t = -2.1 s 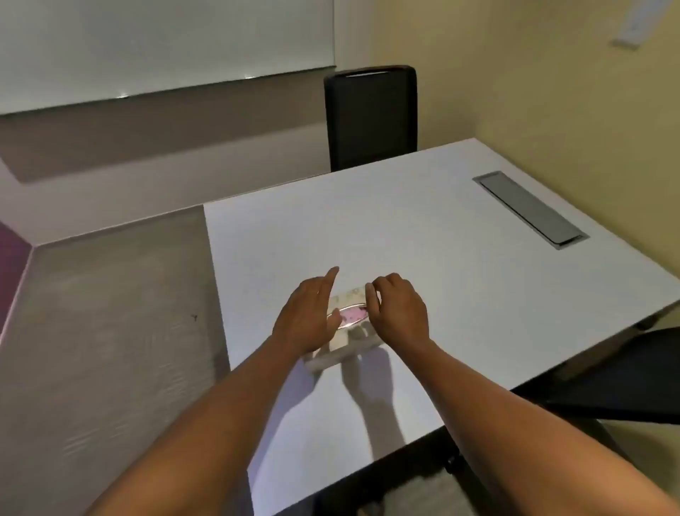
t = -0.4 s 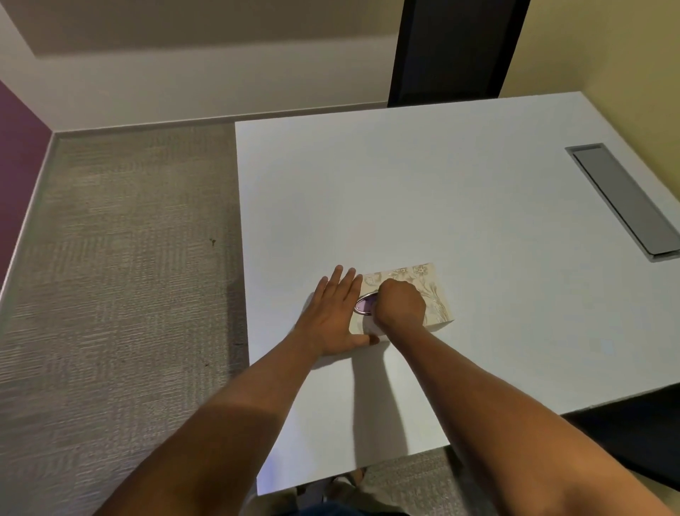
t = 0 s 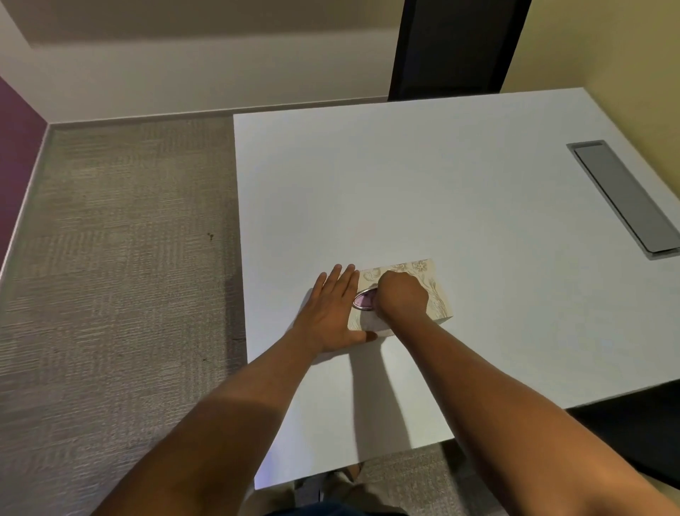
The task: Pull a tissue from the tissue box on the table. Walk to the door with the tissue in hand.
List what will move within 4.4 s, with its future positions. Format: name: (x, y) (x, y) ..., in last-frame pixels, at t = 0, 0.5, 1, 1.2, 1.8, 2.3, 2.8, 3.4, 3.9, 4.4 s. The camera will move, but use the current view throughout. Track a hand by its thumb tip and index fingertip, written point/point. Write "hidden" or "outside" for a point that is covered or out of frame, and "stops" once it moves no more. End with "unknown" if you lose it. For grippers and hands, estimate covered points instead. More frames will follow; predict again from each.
white tissue: hidden hidden hidden (393, 305) (418, 303) (433, 308) (465, 366) outside outside hidden
left hand: (376, 331)/(355, 268) (375, 330)/(354, 269) (376, 330)/(355, 268) (377, 330)/(355, 268) (385, 329)/(359, 267) (434, 327)/(419, 297) (447, 362)/(442, 372) outside outside unknown
right hand: (381, 295)/(385, 292) (377, 295)/(383, 297) (390, 290)/(391, 299) (397, 290)/(395, 296) (427, 283)/(427, 293) (469, 296)/(462, 302) (506, 386)/(493, 371) outside outside unknown

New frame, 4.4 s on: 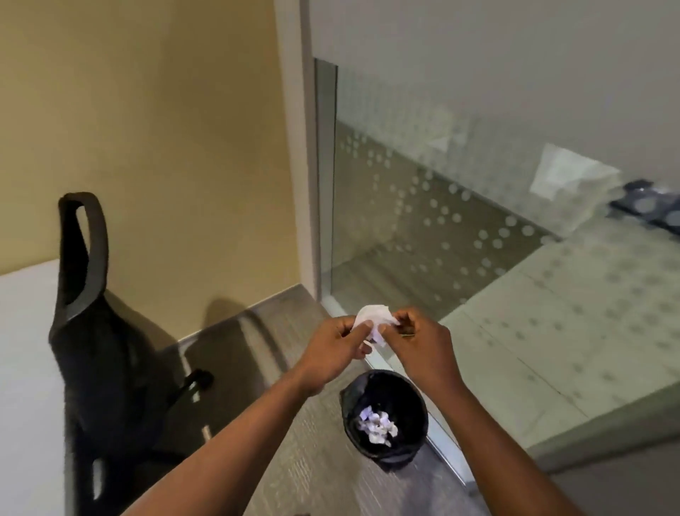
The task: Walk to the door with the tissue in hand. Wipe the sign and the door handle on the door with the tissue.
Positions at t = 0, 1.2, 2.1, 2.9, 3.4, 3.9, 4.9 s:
white tissue: (375, 320) outside outside outside outside outside outside
left hand: (367, 323)/(377, 337) outside outside outside outside outside outside
right hand: (381, 330)/(386, 324) outside outside outside outside outside outside

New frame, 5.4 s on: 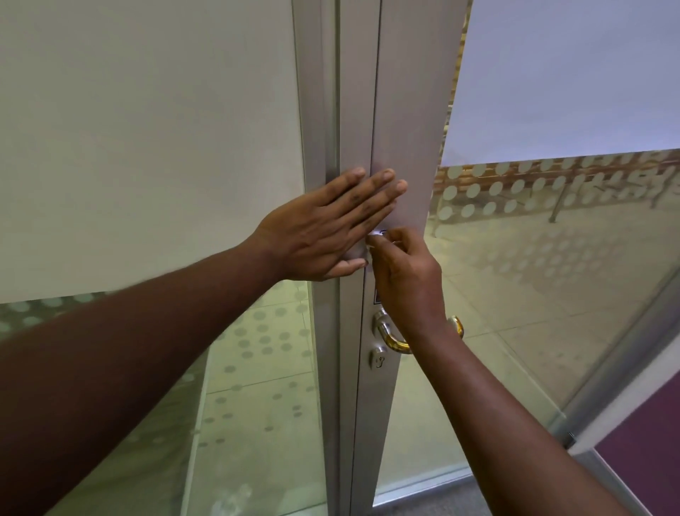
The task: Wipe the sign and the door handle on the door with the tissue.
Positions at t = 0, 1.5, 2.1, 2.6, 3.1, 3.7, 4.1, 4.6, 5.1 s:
white tissue: (375, 236) hidden (377, 235) (372, 270) (411, 234) (412, 261) (409, 218) (403, 265) (402, 253)
right hand: (378, 250)/(375, 240) (378, 257)/(379, 242) (382, 258)/(377, 234) (378, 287)/(378, 264) (417, 241)/(416, 230) (418, 268)/(417, 262) (420, 220)/(419, 218) (410, 278)/(411, 268) (404, 265)/(407, 256)

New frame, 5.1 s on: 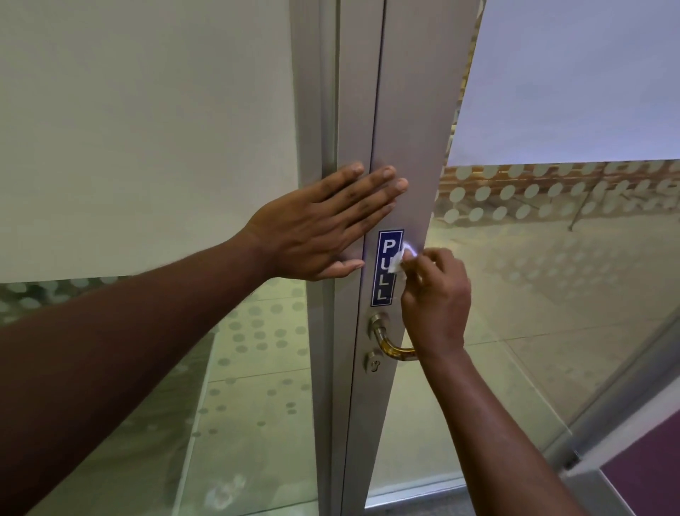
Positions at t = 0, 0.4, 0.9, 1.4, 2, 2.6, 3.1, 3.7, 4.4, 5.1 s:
white tissue: (403, 255) (406, 227) (457, 277) (457, 331) (431, 354) (461, 343) (442, 349) (392, 351) (379, 335) (387, 342)
right hand: (405, 268)/(408, 258) (419, 231)/(421, 227) (458, 271)/(456, 275) (452, 325)/(452, 330) (439, 356)/(434, 355) (467, 348)/(454, 338) (449, 357)/(435, 346) (390, 350)/(392, 346) (392, 349)/(376, 330) (429, 351)/(418, 348)

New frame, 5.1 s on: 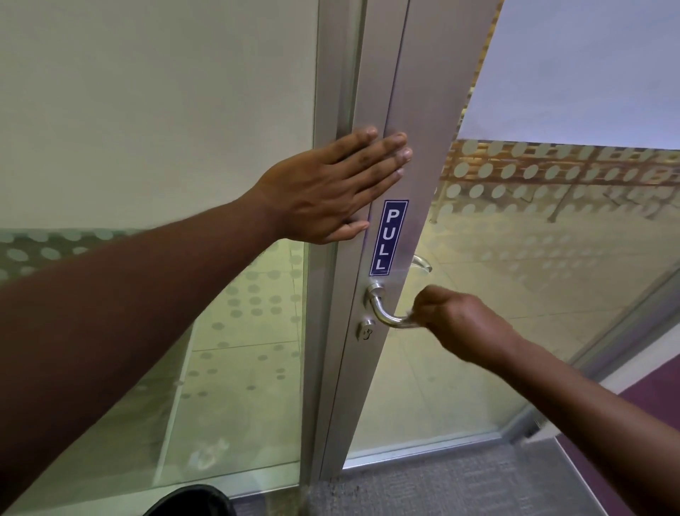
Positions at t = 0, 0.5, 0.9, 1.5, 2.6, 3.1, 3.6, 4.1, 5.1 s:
white tissue: (383, 311) (388, 315) (466, 311) (406, 325) (402, 341) (458, 292) hidden hidden (326, 352)
left hand: (376, 220)/(409, 156) (377, 221)/(409, 156) (377, 217)/(409, 152) (378, 217)/(409, 152) (378, 219)/(408, 155) (380, 217)/(410, 153) (378, 218)/(408, 154) (378, 220)/(409, 157) (335, 306)/(352, 244)
right hand: (423, 320)/(412, 317) (394, 322)/(381, 316) (466, 307)/(459, 304) (400, 334)/(399, 317) (387, 342)/(388, 325) (464, 297)/(447, 287) (456, 313)/(435, 311) (402, 318)/(391, 318) (342, 363)/(324, 344)

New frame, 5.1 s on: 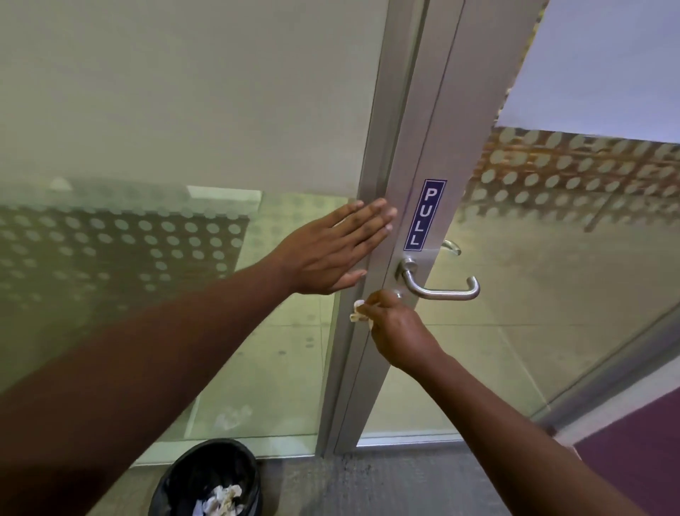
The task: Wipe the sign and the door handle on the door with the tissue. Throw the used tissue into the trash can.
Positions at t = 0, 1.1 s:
white tissue: (359, 312) outside
left hand: (372, 267)/(391, 215) (132, 444)/(109, 399)
right hand: (372, 324)/(357, 307) (205, 432)/(197, 429)

